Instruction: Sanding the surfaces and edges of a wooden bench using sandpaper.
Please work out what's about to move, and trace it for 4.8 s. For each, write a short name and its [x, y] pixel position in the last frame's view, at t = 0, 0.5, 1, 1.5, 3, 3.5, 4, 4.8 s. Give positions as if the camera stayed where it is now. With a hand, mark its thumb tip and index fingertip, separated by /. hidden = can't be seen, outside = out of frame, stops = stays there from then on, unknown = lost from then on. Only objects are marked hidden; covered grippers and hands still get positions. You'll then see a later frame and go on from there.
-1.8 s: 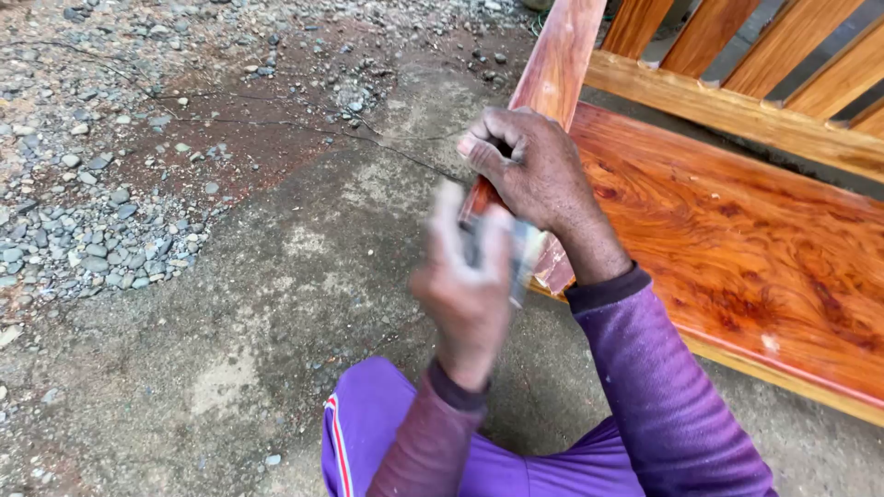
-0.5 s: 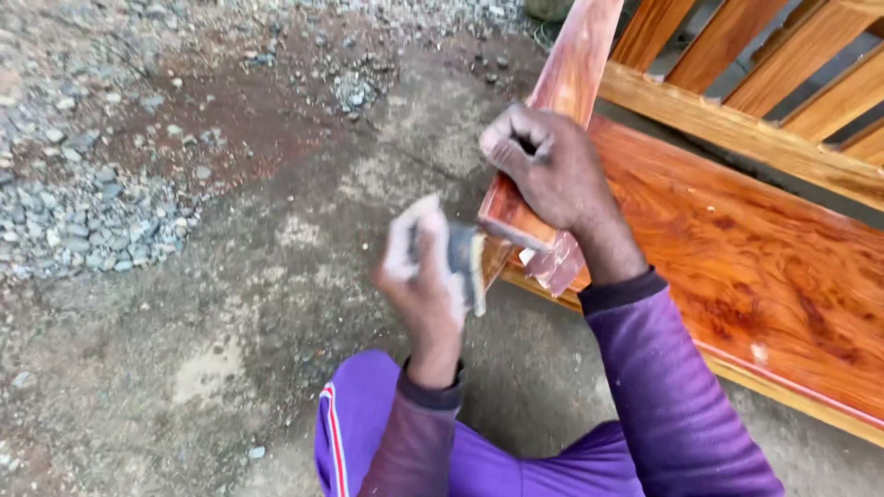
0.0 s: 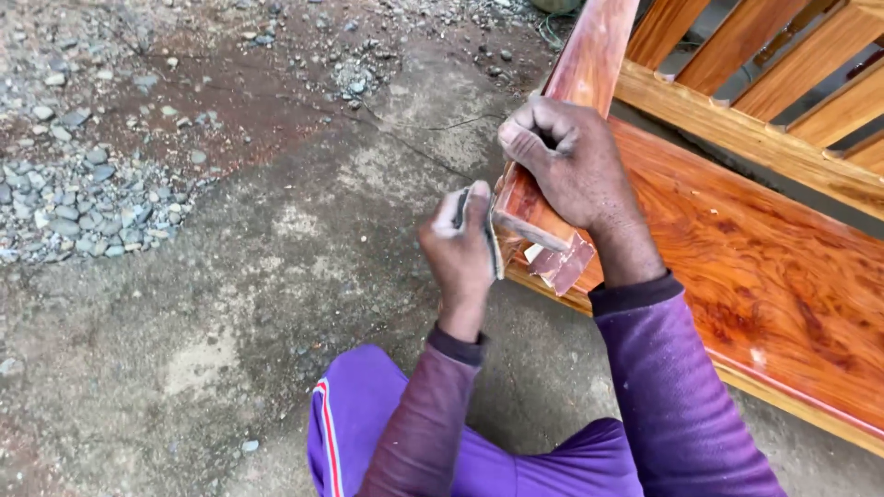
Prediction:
dark grey folded sandpaper with pale patch: [483, 232] [512, 255] [430, 334] [440, 312] [394, 402] hidden hidden [539, 208]
left hand: [481, 191]/[486, 199] [507, 211]/[497, 192] [419, 299]/[422, 295] [425, 273]/[433, 268] [384, 370]/[390, 376] unknown
right hand: [505, 133]/[518, 145] [525, 162]/[518, 162] [516, 249]/[518, 221] [483, 214]/[484, 187] [497, 266]/[498, 244] [503, 208]/[562, 191] [531, 217]/[572, 177] [570, 187]/[554, 190]

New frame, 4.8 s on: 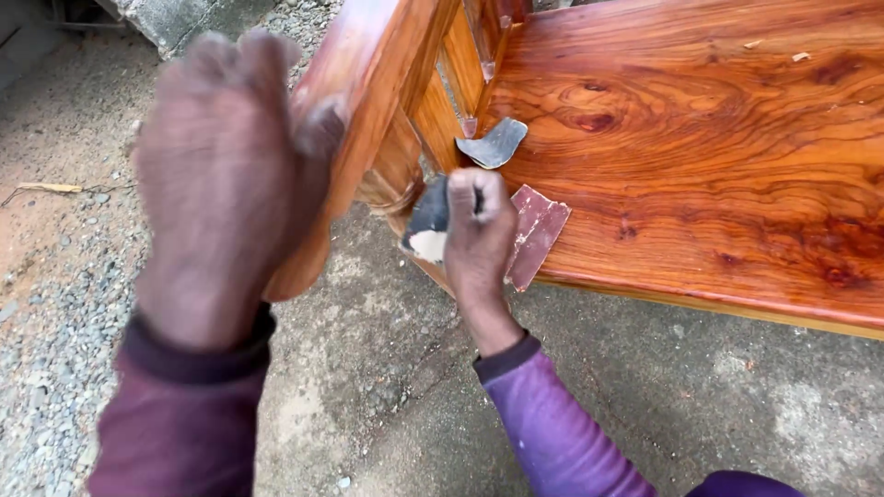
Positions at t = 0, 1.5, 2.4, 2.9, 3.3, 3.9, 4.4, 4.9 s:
dark grey folded sandpaper with pale patch: [431, 221] [423, 199] [421, 209] [419, 211] [425, 194] [418, 213] [423, 190] [430, 215]
left hand: [345, 114]/[311, 94] [350, 123]/[285, 92] [336, 117]/[271, 87] [329, 118]/[266, 88] [327, 119]/[270, 91] [316, 116]/[266, 97] [314, 113]/[267, 96] [302, 116]/[260, 91]
right hand: [454, 178]/[448, 188] [438, 142]/[438, 154] [437, 143]/[439, 143] [434, 146]/[439, 146] [437, 141]/[441, 145] [430, 148]/[433, 148] [439, 137]/[440, 140] [432, 147]/[437, 178]

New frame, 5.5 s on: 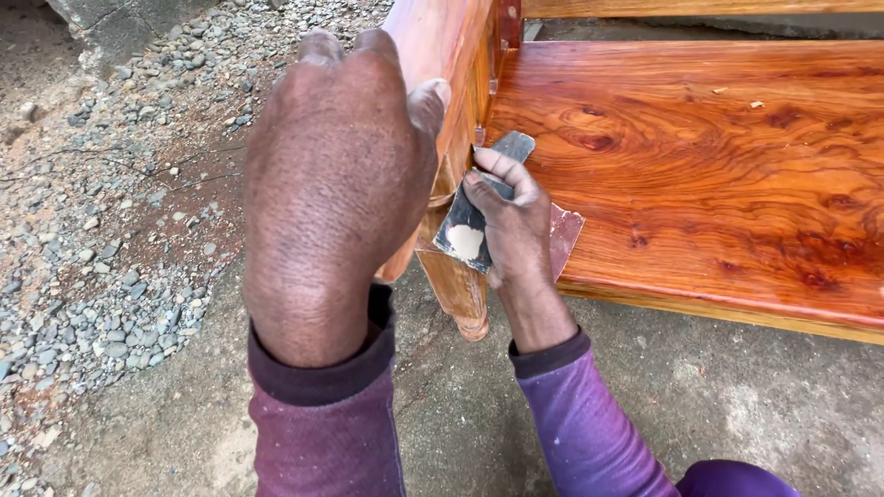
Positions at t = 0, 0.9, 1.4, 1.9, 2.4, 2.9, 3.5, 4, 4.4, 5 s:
dark grey folded sandpaper with pale patch: [467, 225] [475, 190] [478, 186] [476, 203] [468, 201] [464, 206] [448, 282] [448, 280] [472, 226] [471, 209]
right hand: [472, 170]/[475, 151] [474, 156]/[488, 139] [471, 151]/[480, 131] [471, 166]/[486, 152] [474, 162]/[499, 154] [468, 173]/[481, 165] [433, 238]/[469, 181] [438, 239]/[474, 185] [478, 188]/[497, 151] [474, 169]/[481, 152]

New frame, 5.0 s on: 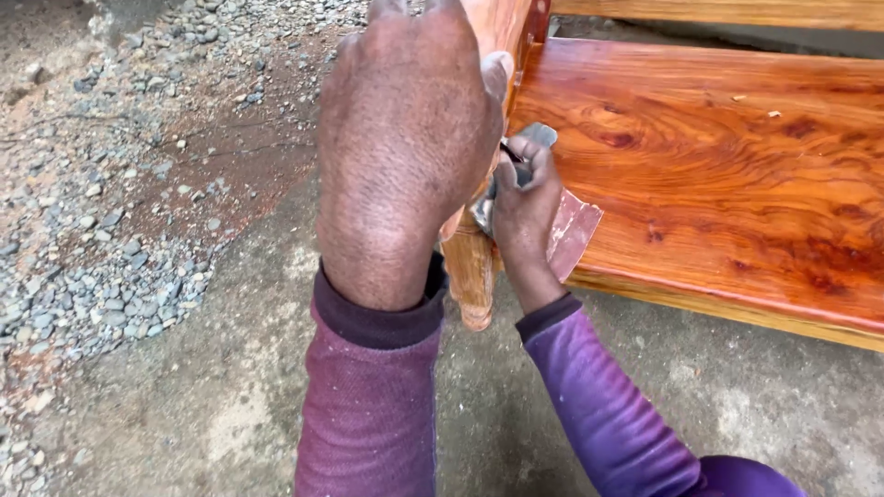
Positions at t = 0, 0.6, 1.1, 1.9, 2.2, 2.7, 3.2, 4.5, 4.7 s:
dark grey folded sandpaper with pale patch: [490, 197] [494, 196] [589, 136] [490, 212] [495, 215] [484, 196] [522, 212] [503, 188] [499, 198]
maroon folded sandpaper: [575, 233] [575, 233] [625, 183] [633, 152] stops
curled light grey sandpaper scrap: [537, 137] [537, 137] [542, 110] [561, 107] stops
left hand: [495, 75]/[439, 46] [488, 74]/[443, 49] [505, 81]/[451, 50] [496, 80]/[444, 53] [494, 72]/[449, 57] [471, 73]/[450, 61] [483, 79]/[443, 41] [489, 72]/[464, 71] [494, 71]/[456, 77]
right hand: [497, 159]/[504, 145] [492, 169]/[495, 153] [580, 112]/[579, 112] [504, 170]/[503, 163] [506, 178]/[511, 159] [510, 160]/[511, 135] [523, 166]/[536, 150] [515, 150]/[529, 134] [517, 152]/[532, 134]

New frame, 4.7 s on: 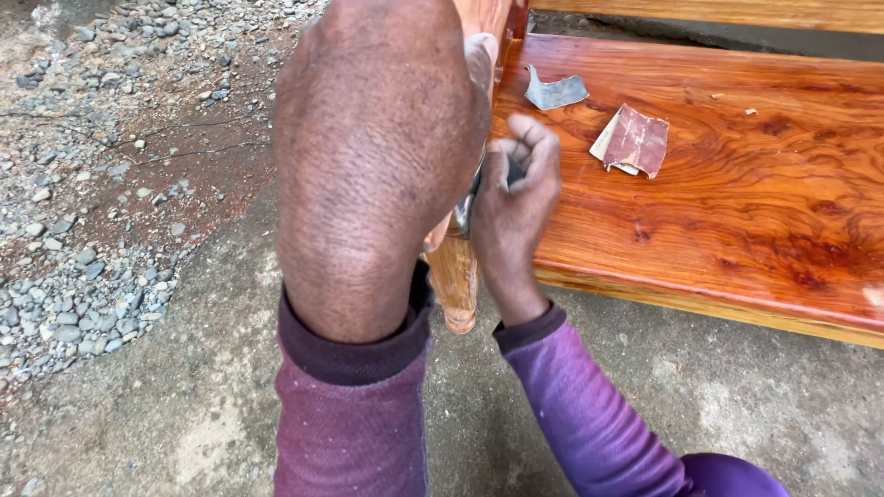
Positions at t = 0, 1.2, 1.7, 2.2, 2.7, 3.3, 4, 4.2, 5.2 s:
dark grey folded sandpaper with pale patch: [483, 191] [485, 189] [487, 185] [488, 177] [490, 183] [496, 161] stops
left hand: [477, 45]/[433, 52] [467, 40]/[430, 26] [477, 47]/[430, 18] [483, 53]/[436, 23] [483, 57]/[434, 19] [475, 59]/[437, 16] [472, 65]/[429, 23] [477, 62]/[430, 14] [479, 73]/outside
right hand: [502, 140]/[518, 120] [494, 140]/[516, 120] [490, 162]/[506, 133] [493, 147]/[508, 130] [496, 145]/[514, 123] [498, 134]/[511, 113] [492, 133]/[510, 109] [495, 132]/[513, 111] [490, 138]/[488, 126]

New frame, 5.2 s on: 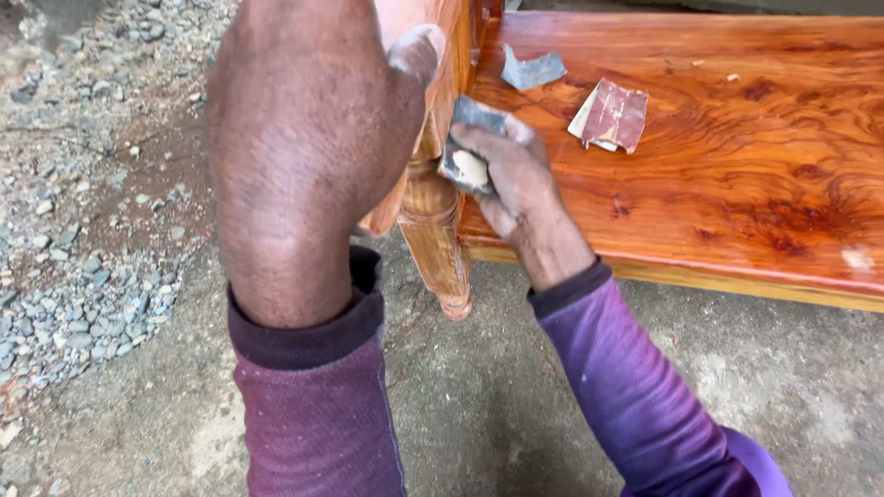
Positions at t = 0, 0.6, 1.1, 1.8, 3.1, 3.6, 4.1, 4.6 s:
dark grey folded sandpaper with pale patch: [471, 146] [478, 137] [479, 140] [498, 160] [518, 147] [511, 153] [505, 160] [501, 174]
left hand: [422, 54]/outside [427, 48]/outside [432, 45]/outside [469, 76]/[407, 37] [493, 73]/[424, 8] [492, 91]/[423, 20] [484, 92]/[424, 32] [492, 90]/[436, 31]
right hand: [463, 122]/[462, 110] [463, 115]/[458, 116] [463, 120]/[461, 110] [482, 149]/[502, 145] [505, 134]/[527, 144] [499, 139]/[520, 146] [497, 140]/[521, 146] [501, 149]/[525, 152]

